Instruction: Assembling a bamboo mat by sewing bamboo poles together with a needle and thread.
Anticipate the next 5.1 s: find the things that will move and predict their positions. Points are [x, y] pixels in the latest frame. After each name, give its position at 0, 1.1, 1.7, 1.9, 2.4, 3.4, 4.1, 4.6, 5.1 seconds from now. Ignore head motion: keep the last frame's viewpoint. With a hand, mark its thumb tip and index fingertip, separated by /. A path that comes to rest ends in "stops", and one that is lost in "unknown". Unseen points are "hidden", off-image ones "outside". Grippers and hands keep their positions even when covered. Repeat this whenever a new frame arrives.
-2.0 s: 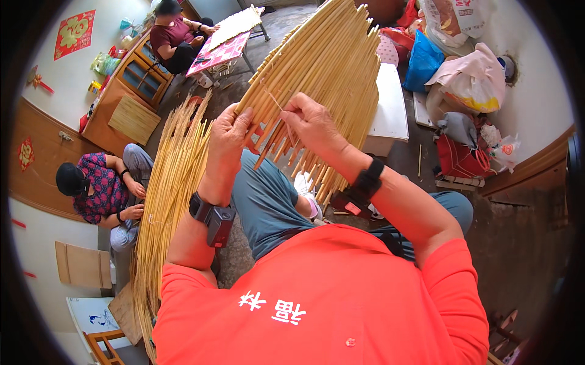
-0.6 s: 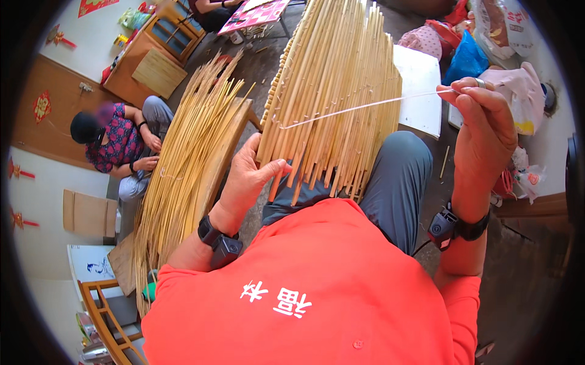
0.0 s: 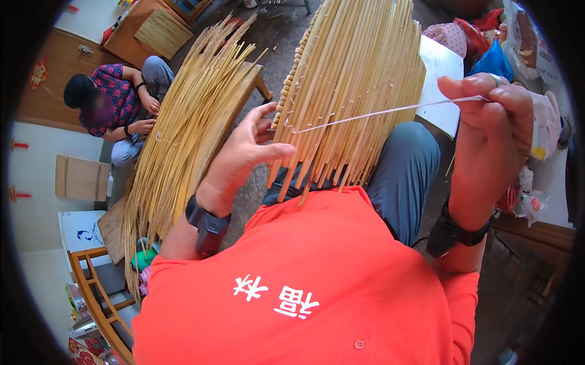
bamboo mat: [352, 78] [361, 85] [359, 83] [359, 81] [391, 81] [463, 110] [394, 51] stops
needle with white thread: [420, 106] [394, 183] [364, 146] [335, 149] [388, 145] [534, 189] [426, 103] [343, 70] [342, 68]
left hand: [292, 145]/[280, 107] [301, 136]/[300, 119] [297, 147]/[295, 128] [298, 145]/[298, 125] [331, 137]/[338, 112] [403, 199]/[420, 137] [311, 72]/[325, 43] [324, 85]/[327, 45] [314, 81]/[323, 48]
right hand: [487, 109]/[495, 94] [440, 207]/[446, 205] [383, 112]/[383, 110] [338, 138]/[339, 132] [421, 126]/[420, 120] unknown

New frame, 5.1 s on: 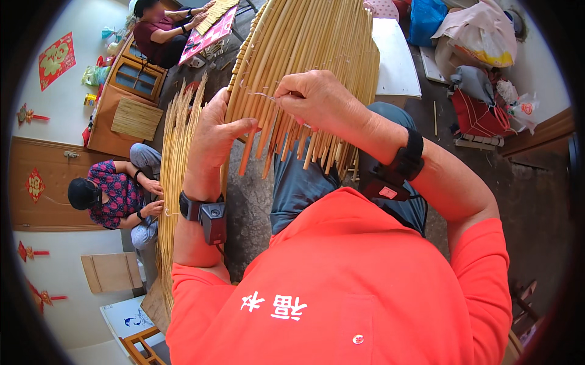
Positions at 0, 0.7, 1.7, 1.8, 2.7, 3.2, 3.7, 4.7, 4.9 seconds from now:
bamboo mat: [306, 57] [307, 57] [305, 61] [303, 61] [303, 60] [305, 59] [306, 56] [319, 46] [301, 58]
needle with white thread: [270, 98] [275, 99] [262, 99] [261, 102] [267, 98] [269, 97] [271, 97] [294, 103] [327, 86]
right hand: [283, 99]/[282, 101] [282, 94]/[283, 95] [275, 99]/[274, 98] [274, 100]/[274, 98] [281, 96]/[281, 97] [282, 98]/[283, 98] [281, 93]/[281, 93] [299, 83]/[300, 84] [355, 40]/[346, 44]

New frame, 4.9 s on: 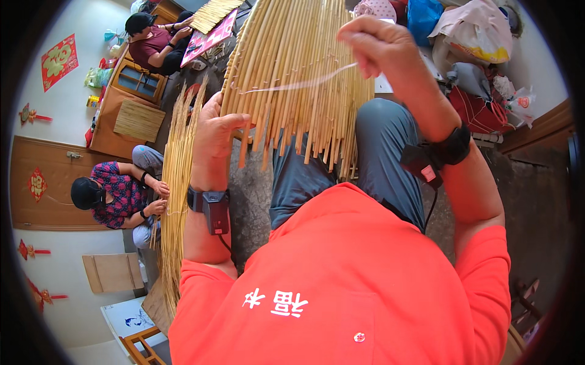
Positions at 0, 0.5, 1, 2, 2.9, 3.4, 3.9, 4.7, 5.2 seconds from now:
bamboo mat: [297, 57] [288, 67] [285, 70] [291, 69] [293, 68] [314, 59] [414, 79] [384, 61] [383, 64]
needle with white thread: [320, 80] [319, 85] [306, 102] [260, 109] [261, 109] [302, 110] [420, 170] hidden hidden
left hand: [246, 113]/[244, 90] [240, 119]/[237, 100] [240, 123]/[236, 105] [246, 128]/[243, 108] [249, 128]/[243, 108] [281, 126]/[279, 102] [404, 167]/[393, 116] [396, 151]/[398, 87] [391, 161]/[402, 100]
right hand: [345, 37]/[338, 40] [352, 59]/[350, 65] [333, 74]/[331, 78] [269, 103]/[268, 111] [270, 104]/[269, 111] [307, 99]/[307, 106] [422, 146]/[414, 144] [445, 123]/[435, 110] [452, 135]/[441, 111]

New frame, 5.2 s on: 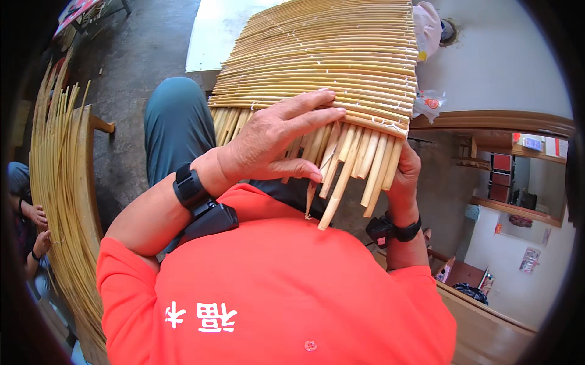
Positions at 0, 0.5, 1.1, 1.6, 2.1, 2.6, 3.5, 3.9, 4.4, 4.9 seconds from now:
bamboo mat: [329, 59] [325, 61] [325, 63] [328, 62] [326, 61] [324, 61] [322, 60] [318, 59] stops
left hand: [320, 183]/[341, 110] [326, 172]/[345, 114] [327, 169]/[345, 116] [329, 168]/[347, 114] [338, 178]/[361, 117] [340, 176]/[362, 112] [330, 195]/[361, 114] [321, 198]/[362, 110] [322, 189]/[364, 111] [325, 181]/[366, 110]
right hand: [380, 147]/[376, 124] [379, 150]/[375, 128] [374, 149]/[372, 126] [371, 147]/[373, 118] [371, 143]/[373, 117] [375, 133]/[369, 109] [387, 112]/[365, 111] [383, 112]/[366, 108] stops

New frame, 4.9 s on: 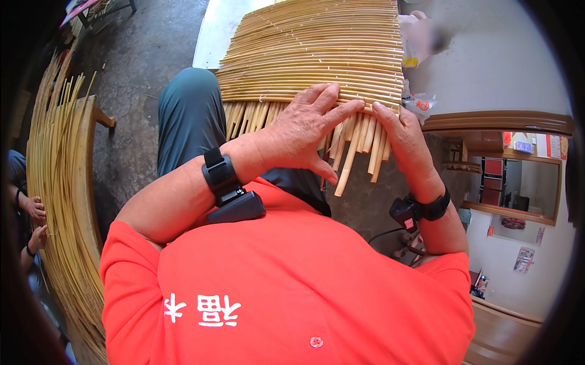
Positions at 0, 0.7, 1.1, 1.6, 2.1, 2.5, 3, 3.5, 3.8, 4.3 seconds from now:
bamboo mat: [322, 55] [321, 55] [320, 56] [318, 55] [322, 54] [300, 25] [237, 45] [226, 64] [233, 77] [263, 65]
right hand: [377, 104]/[364, 103] [377, 104]/[361, 105] [380, 103]/[364, 104] [379, 105]/[365, 103] [383, 68]/[368, 69] [370, 36]/[358, 31] [261, 64]/[254, 62] [225, 141]/[208, 132] [216, 140]/[205, 139] [258, 117]/[244, 115]

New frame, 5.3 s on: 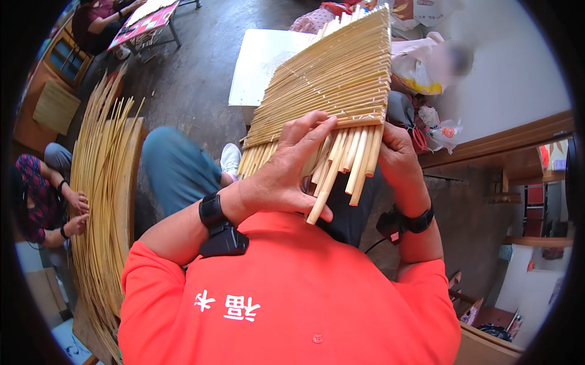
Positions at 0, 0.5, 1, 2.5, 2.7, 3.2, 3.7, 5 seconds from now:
bamboo mat: [324, 89] [315, 84] [299, 77] [300, 81] [300, 81] [292, 84] [303, 94] [277, 84]
needle with white thread: hidden hidden hidden hidden hidden [349, 104] [296, 81] [317, 81]
left hand: [329, 216]/[333, 116] [343, 196]/[343, 112] [338, 193]/[339, 108] [334, 202]/[339, 114] [326, 202]/[334, 119] [332, 184]/[342, 114] [331, 174]/[349, 120] [271, 128]/[291, 111]
right hand: [363, 132]/[349, 122] [375, 135]/[369, 126] [363, 134]/[363, 110] [394, 118]/[381, 92] [413, 63]/[404, 41] [355, 102]/[357, 96] [230, 32]/[241, 34] [304, 16]/[306, 23]

